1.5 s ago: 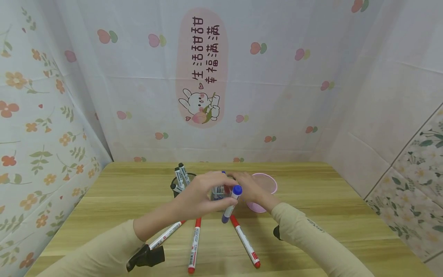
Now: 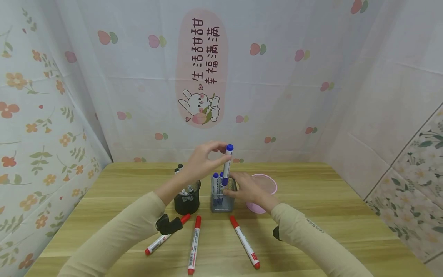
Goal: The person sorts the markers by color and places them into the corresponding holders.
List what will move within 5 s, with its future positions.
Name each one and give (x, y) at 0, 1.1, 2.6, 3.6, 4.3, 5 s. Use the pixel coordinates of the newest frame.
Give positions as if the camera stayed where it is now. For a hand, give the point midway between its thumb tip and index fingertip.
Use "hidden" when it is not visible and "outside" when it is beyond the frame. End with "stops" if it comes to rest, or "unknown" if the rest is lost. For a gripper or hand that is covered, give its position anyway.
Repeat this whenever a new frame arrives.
white marker with blue cap: (227, 165) (223, 175) (221, 190) stops
left hand: (233, 153) (229, 164) (223, 169) (190, 205) (171, 226) (166, 240)
right hand: (225, 185) (227, 184) (227, 184) (253, 177) (265, 183) (268, 187)

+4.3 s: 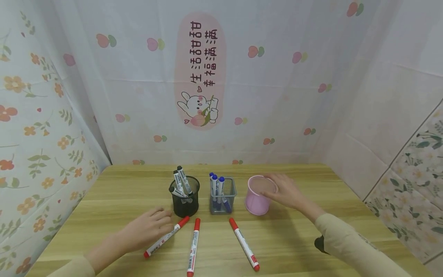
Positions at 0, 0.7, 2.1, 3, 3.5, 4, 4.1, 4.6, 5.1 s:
white marker with red cap: (167, 237) (168, 238) (189, 234) (211, 212) (222, 204) (237, 193) (240, 191) (249, 181) (255, 173)
left hand: (169, 229) (165, 242) (191, 237) (216, 214) (226, 206) (242, 196) (245, 192) (254, 182) (260, 174)

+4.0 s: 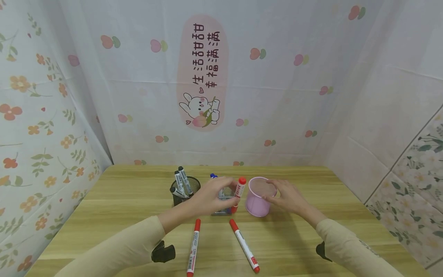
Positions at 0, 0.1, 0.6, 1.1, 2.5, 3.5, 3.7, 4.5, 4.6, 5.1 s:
white marker with red cap: (238, 194) (241, 192) (250, 182) (256, 174) (265, 174) (256, 194) stops
left hand: (243, 197) (246, 193) (254, 184) (261, 175) (270, 175) (263, 187) (264, 188) (264, 178) (263, 178) (255, 188)

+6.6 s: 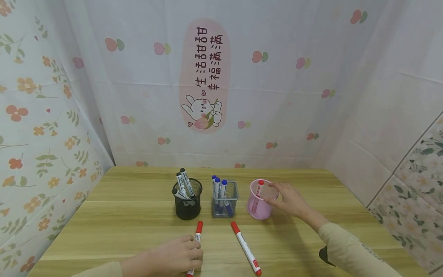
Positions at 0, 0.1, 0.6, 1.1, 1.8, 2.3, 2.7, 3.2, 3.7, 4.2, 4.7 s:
white marker with red cap: (196, 248) (196, 248) (196, 247) (204, 250) (225, 232) (244, 219) (252, 211) (260, 194) (265, 177) (274, 171) (273, 178)
left hand: (197, 272) (197, 271) (201, 275) (211, 265) (233, 235) (251, 219) (259, 210) (267, 189) (272, 169) (281, 164) (282, 171)

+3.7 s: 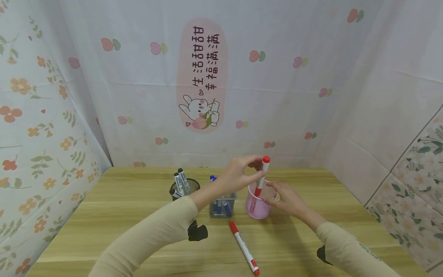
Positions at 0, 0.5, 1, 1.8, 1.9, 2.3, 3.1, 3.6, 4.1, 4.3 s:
white marker with red cap: (262, 176) (271, 171) (270, 177) (261, 197) stops
left hand: (269, 169) (278, 164) (279, 170) (273, 183) (273, 184) (274, 183) (273, 214) (257, 249) (247, 266) (247, 269)

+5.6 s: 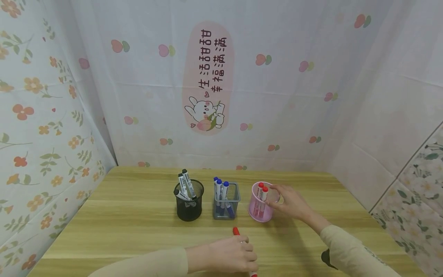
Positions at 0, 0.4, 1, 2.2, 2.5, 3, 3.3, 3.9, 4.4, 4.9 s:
white marker with red cap: (245, 252) (253, 257) (255, 234) (261, 175) (263, 170) (266, 166) (266, 164) (262, 179) (263, 187) (262, 199)
left hand: (253, 271) (261, 264) (264, 238) (270, 168) (272, 162) (274, 159) (274, 158) (270, 170) (271, 180) (269, 193)

